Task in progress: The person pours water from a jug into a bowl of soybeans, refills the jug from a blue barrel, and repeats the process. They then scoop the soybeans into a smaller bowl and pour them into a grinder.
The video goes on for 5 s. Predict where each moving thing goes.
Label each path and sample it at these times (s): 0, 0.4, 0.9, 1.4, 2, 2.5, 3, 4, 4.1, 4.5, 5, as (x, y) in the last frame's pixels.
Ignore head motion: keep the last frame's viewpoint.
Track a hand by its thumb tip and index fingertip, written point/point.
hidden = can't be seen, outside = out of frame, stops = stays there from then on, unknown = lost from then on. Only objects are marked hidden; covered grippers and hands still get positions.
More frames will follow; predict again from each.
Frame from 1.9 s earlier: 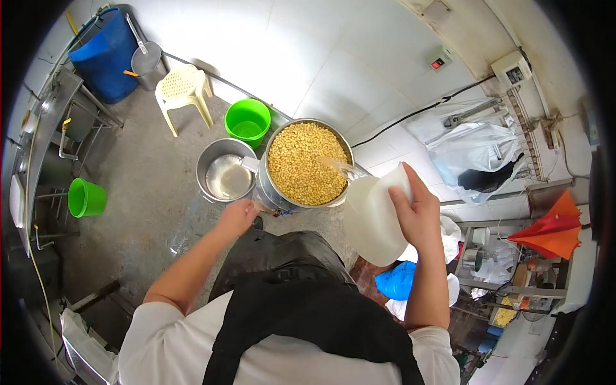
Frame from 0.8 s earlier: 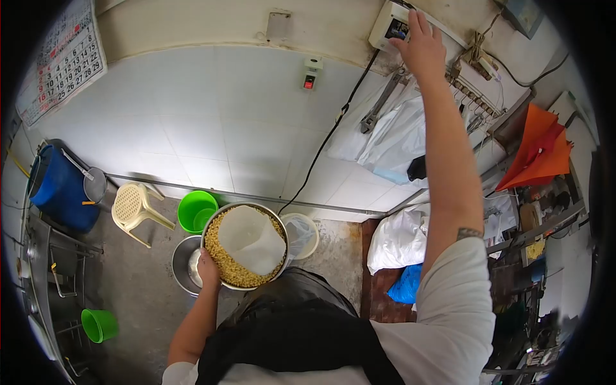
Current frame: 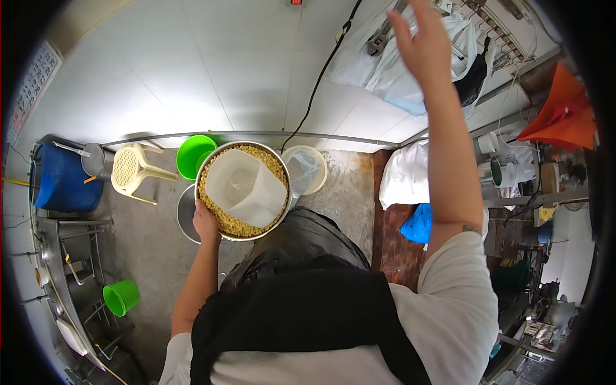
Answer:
left hand: (197, 198)/(205, 200) (196, 198)/(206, 201) (191, 206)/(209, 198) (229, 199)/(238, 191) (235, 195)/(245, 189) (224, 181)/(235, 179) (223, 194)/(233, 191) unknown
right hand: (392, 16)/outside (298, 170)/(300, 164) (283, 168)/(277, 168) (290, 171)/(286, 171) (289, 166)/(287, 166) (296, 166)/(295, 166) (289, 168)/(287, 168) (292, 173)/(292, 172) (302, 173)/(302, 172) (318, 181)/(318, 179) (287, 172)/(289, 170)

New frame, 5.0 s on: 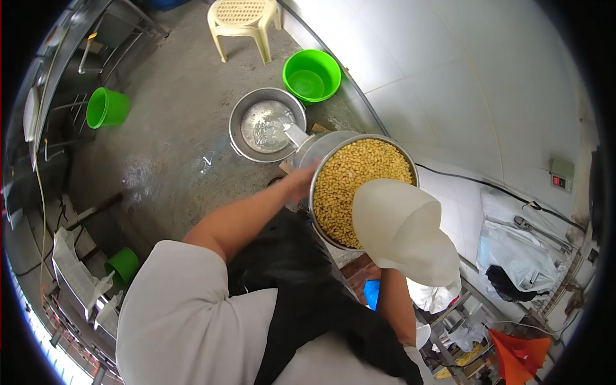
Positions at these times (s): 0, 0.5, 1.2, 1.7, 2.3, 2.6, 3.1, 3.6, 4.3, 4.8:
white translucent plastic jug: (402, 229) (402, 229) (403, 225) (456, 298) (437, 274) (438, 313) (424, 312) (412, 305) (399, 288) (394, 285)
left hand: (322, 158)/(335, 170) (306, 177)/(327, 187) (325, 187)/(325, 187) (373, 214)/(369, 200) (394, 206)/(423, 222) (404, 191)/(419, 206) (343, 197)/(336, 191) (336, 201)/(328, 195) (315, 187)/(308, 189) (315, 185)/(307, 189)
right hand: (397, 212)/(394, 205) (413, 217)/(413, 208) (430, 239)/(443, 229) (482, 312)/(497, 299) (468, 316)/(490, 298) (465, 316)/(497, 305) (446, 302)/(475, 280) (429, 298)/(454, 275) (420, 270)/(433, 261) (410, 265)/(417, 259)

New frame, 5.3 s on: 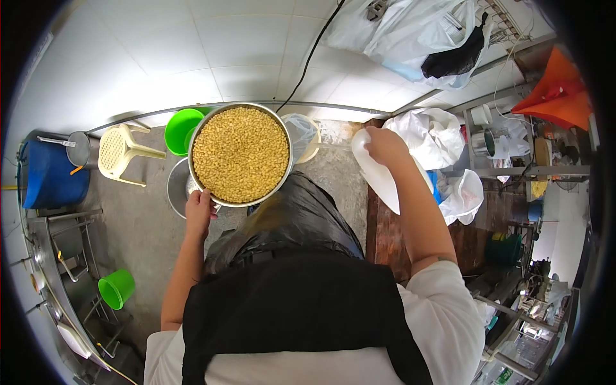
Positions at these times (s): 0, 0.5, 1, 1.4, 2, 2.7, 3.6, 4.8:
white translucent plastic jug: (379, 171) (344, 234) (365, 312) (375, 360) outside outside outside (402, 339)
left hand: (207, 187)/(210, 195) (211, 188)/(214, 190) (293, 230)/(290, 240) (385, 339)/(381, 337) (411, 376)/(409, 373) outside outside (320, 357)/(314, 351)
right hand: (368, 143)/(370, 134) (361, 246)/(362, 241) (364, 325)/(365, 321) (368, 369)/(369, 366) outside outside outside (418, 342)/(419, 337)

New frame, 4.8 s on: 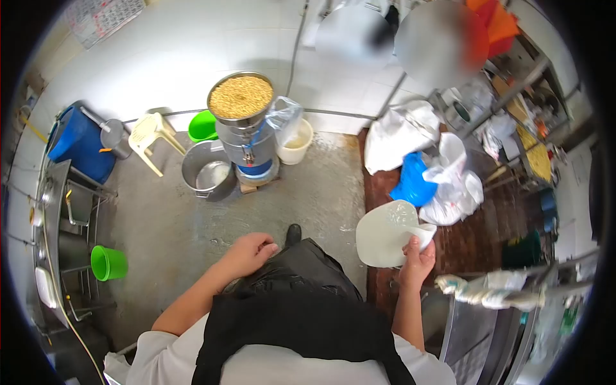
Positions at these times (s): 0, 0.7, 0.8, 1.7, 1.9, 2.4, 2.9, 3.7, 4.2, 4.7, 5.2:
white translucent plastic jug: (390, 234) (293, 74) (280, 66) (250, 61) (250, 63) (247, 64) stops
left hand: (277, 247)/(273, 245) (243, 135)/(242, 143) (238, 128)/(237, 133) (221, 107)/(219, 113) stops
right hand: (414, 234)/(414, 233) (305, 61)/(312, 62) (292, 51)/(299, 51) (258, 50)/(266, 46) (258, 52)/(265, 49) (253, 54)/(261, 50) (253, 57)/(260, 53) (248, 58)/(255, 54) stops

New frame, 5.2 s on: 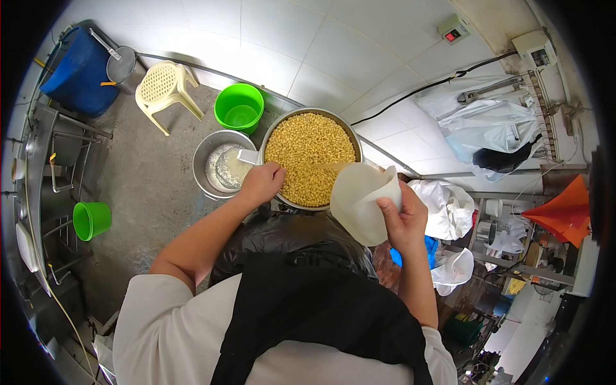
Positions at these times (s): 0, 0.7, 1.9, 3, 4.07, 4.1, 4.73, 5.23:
right hand: (377, 196)/(386, 176) (380, 193)/(393, 173) (373, 192)/(388, 165) (368, 190)/(383, 163) (365, 189)/(376, 163) stops

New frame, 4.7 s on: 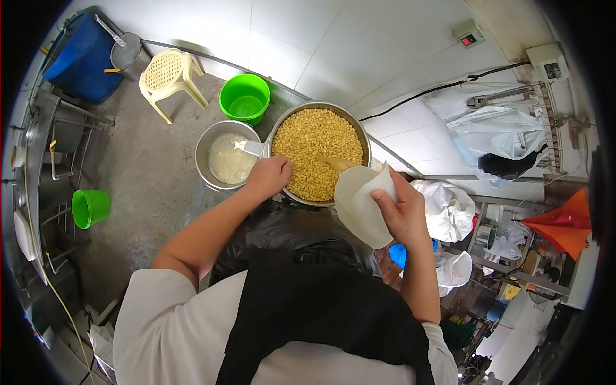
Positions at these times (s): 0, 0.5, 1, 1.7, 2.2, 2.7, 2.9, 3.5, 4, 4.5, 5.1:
white translucent plastic jug: (366, 205) (366, 205) (366, 205) (364, 209) (367, 209) (374, 199) (371, 195) (375, 199) (358, 203) (322, 210) (309, 201)
left hand: (291, 161)/(283, 166) (291, 160)/(283, 167) (291, 160)/(282, 167) (291, 160)/(282, 166) (291, 160)/(283, 166) (291, 161)/(283, 167) (291, 162)/(283, 167) (367, 238)/(358, 218) (351, 208)/(349, 198) (335, 176)/(322, 144) (335, 163)/(322, 132)
right hand: (373, 188)/(383, 162) (372, 187)/(384, 161) (373, 186)/(383, 161) (371, 187)/(381, 162) (371, 186)/(385, 163) (399, 192)/(423, 169) (396, 198)/(416, 180) (383, 218)/(394, 202) (385, 199)/(388, 185) (331, 213)/(337, 188) (331, 216)/(334, 191)

